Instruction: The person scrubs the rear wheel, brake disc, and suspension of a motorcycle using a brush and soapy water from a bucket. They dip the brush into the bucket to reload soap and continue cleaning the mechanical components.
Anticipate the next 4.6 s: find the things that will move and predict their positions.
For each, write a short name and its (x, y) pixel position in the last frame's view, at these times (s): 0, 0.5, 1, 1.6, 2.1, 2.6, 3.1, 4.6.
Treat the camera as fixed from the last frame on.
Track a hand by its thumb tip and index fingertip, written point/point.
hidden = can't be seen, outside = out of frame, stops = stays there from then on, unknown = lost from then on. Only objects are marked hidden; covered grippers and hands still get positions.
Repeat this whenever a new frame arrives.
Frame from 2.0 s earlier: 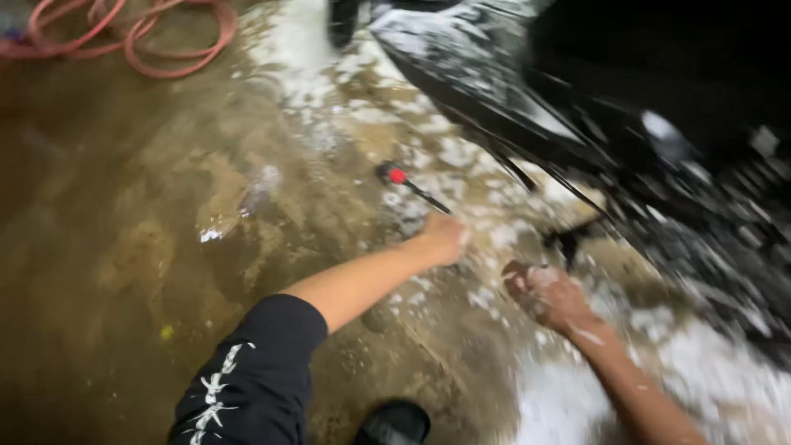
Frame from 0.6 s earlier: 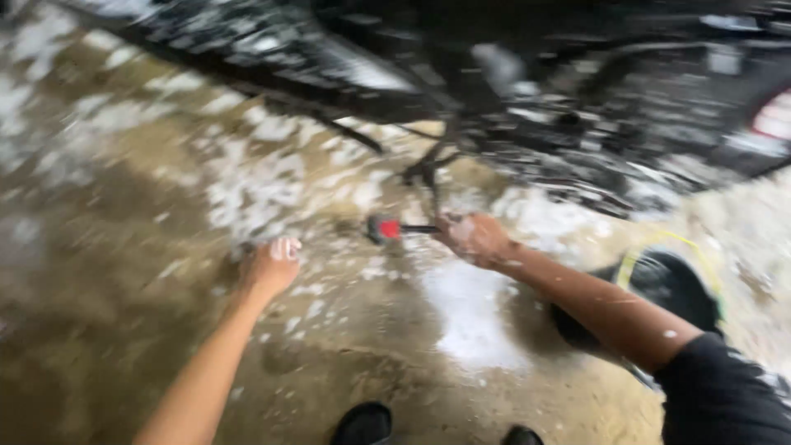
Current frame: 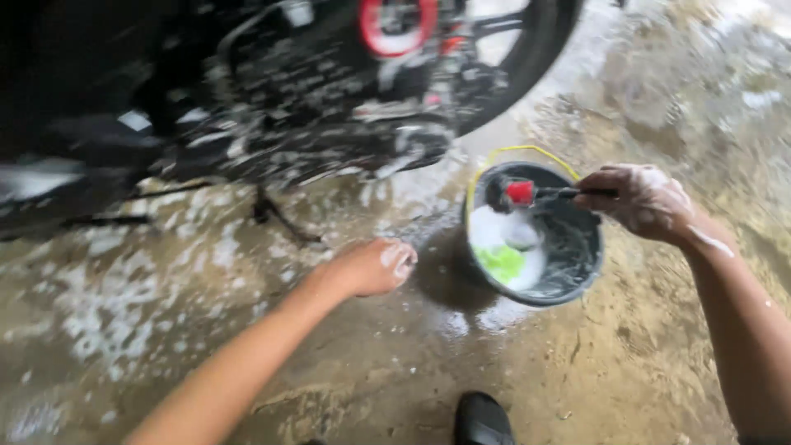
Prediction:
black detailing brush with red collar: (550, 193) (576, 139) (573, 162) (474, 201) (480, 223) (582, 168) (485, 69) (503, 73)
left hand: (404, 267)/(413, 263) (498, 254)/(460, 216) (516, 193)/(518, 147) (483, 220)/(471, 216) (495, 228)/(486, 222) (505, 173)/(505, 163) (432, 92)/(438, 65) (433, 84)/(430, 65)
right hand: (577, 200)/(577, 192) (615, 158)/(617, 139) (581, 180)/(579, 166) (513, 212)/(506, 197) (469, 230)/(474, 229) (540, 156)/(527, 150) (473, 78)/(472, 53) (479, 61)/(479, 57)

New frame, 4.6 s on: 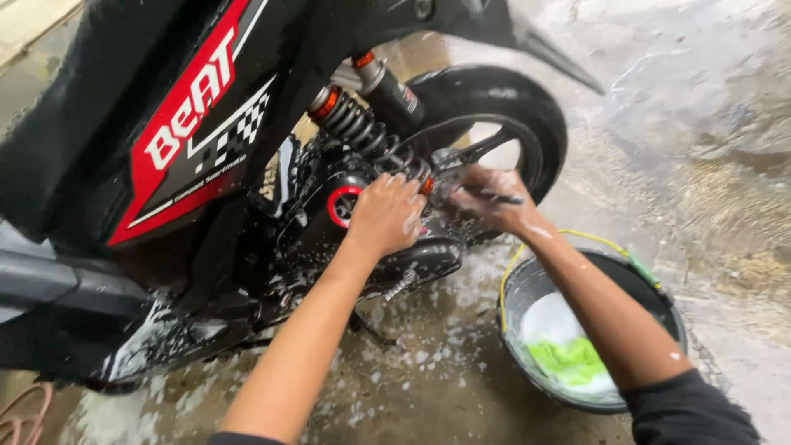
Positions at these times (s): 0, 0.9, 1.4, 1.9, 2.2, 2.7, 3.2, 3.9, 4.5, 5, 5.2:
black detailing brush with red collar: (480, 194) (459, 196) (454, 256) (464, 254) (485, 189) (464, 232) (450, 224) (454, 225) (459, 230) (452, 215) (455, 219)
left hand: (418, 220)/(413, 208) (418, 219)/(412, 209) (418, 214)/(413, 207) (419, 215)/(414, 206) (416, 218)/(411, 208) (417, 201)/(429, 182) (419, 203)/(431, 184) (421, 204)/(433, 181) (424, 205)/(427, 186) (422, 209)/(431, 176) (417, 203)/(429, 174)
right hand: (452, 193)/(458, 188) (444, 196)/(445, 188) (439, 232)/(440, 222) (439, 241)/(439, 232) (461, 187)/(459, 175) (428, 224)/(429, 217) (423, 221)/(428, 217) (430, 225)/(429, 209) (427, 224)/(428, 213) (429, 221)/(430, 211) (430, 222)/(434, 210)

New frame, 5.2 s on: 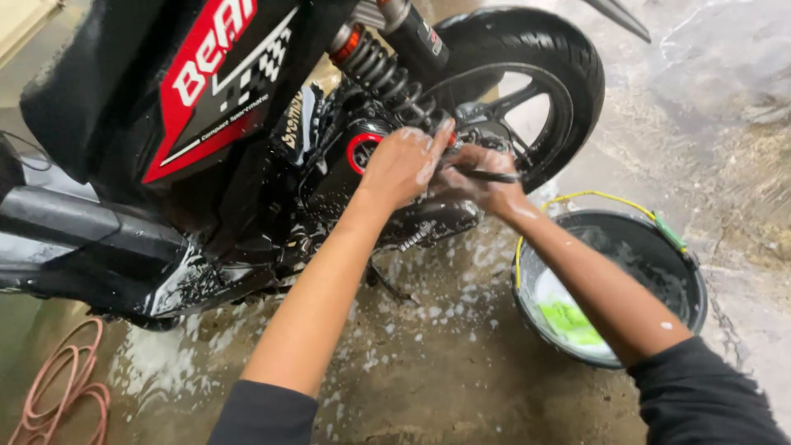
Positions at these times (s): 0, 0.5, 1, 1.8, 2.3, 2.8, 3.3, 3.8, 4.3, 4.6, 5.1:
black detailing brush with red collar: (470, 173) (467, 184) (475, 194) (481, 174) (494, 140) (483, 182) (474, 155) (474, 191) (480, 151) (493, 176) (482, 127)
left hand: (433, 157)/(445, 128) (425, 160)/(441, 129) (422, 161)/(439, 132) (431, 160)/(439, 142) (433, 160)/(441, 143) (434, 164)/(431, 151) (432, 172)/(426, 159) stops
right hand: (445, 175)/(450, 164) (446, 180)/(449, 169) (450, 191)/(451, 188) (454, 181)/(453, 173) (466, 153)/(475, 152) (464, 175)/(470, 174) (454, 162)/(454, 149) (464, 186)/(459, 180) (458, 150)/(452, 143) (475, 183)/(467, 179) (463, 132)/(463, 121)

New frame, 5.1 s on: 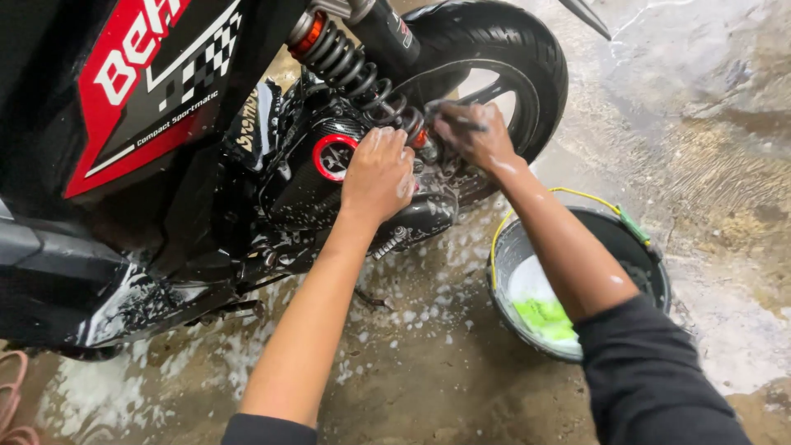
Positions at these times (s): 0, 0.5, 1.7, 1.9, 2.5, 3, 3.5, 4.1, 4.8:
black detailing brush with red collar: (454, 120) (488, 136) (518, 179) (535, 191) (514, 186) (538, 163) (486, 189) (505, 194) (475, 160)
left hand: (408, 169)/(401, 157) (407, 171)/(399, 157) (412, 164)/(406, 156) (412, 162)/(405, 157) (411, 163)/(406, 157) (414, 163)/(405, 149) (409, 167)/(407, 142) (408, 174)/(404, 158) (410, 167)/(414, 148)
right hand: (435, 126)/(434, 114) (449, 149)/(449, 138) (484, 178)/(485, 172) (501, 187)/(501, 185) (487, 190)/(492, 175) (502, 159)/(507, 159) (466, 173)/(472, 170) (474, 176)/(483, 171) (437, 152)/(438, 146)

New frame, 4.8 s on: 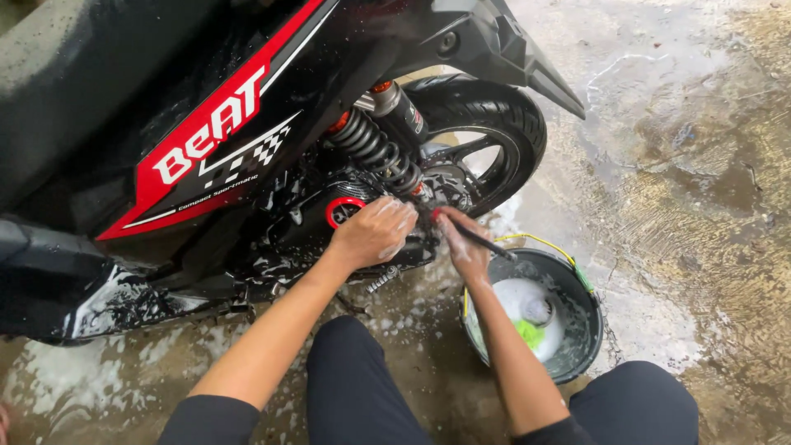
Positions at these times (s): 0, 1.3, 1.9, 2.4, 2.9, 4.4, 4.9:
black detailing brush with red collar: (465, 231) (461, 236) (459, 203) (529, 280) (515, 300) (424, 162) (433, 197)
left hand: (409, 230)/(414, 213) (410, 230)/(406, 226) (410, 229)/(407, 224) (420, 217)/(418, 214) (503, 336)/(498, 333) (369, 182)/(371, 178) (361, 178)/(369, 173)
right hand: (433, 220)/(435, 212) (436, 224)/(435, 216) (432, 190)/(430, 181) (515, 287)/(522, 284) (501, 301)/(498, 292) (377, 145)/(383, 127) (412, 190)/(412, 178)

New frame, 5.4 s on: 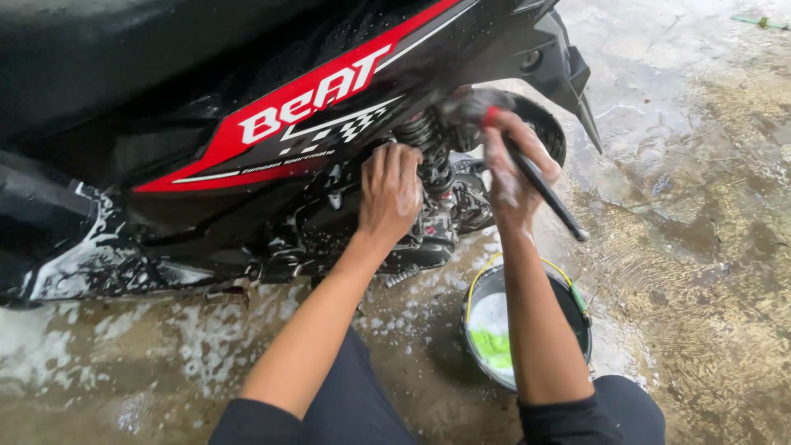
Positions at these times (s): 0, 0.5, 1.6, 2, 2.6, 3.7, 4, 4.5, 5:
black detailing brush with red collar: (522, 161) (520, 149) (487, 162) (449, 183) (414, 197) (488, 208) (506, 148) (511, 190) (490, 196)
left hand: (412, 168)/(420, 162) (418, 166)/(424, 162) (422, 187)/(412, 170) (417, 178)/(411, 158) (404, 176)/(387, 132) (411, 180)/(397, 131) stops
right hand: (480, 134)/(482, 126) (487, 122)/(497, 110) (452, 129)/(464, 111) (420, 152)/(429, 132) (402, 172)/(400, 160) (458, 177)/(462, 166) (464, 127)/(470, 113) (481, 167)/(482, 164) (470, 173)/(472, 165)

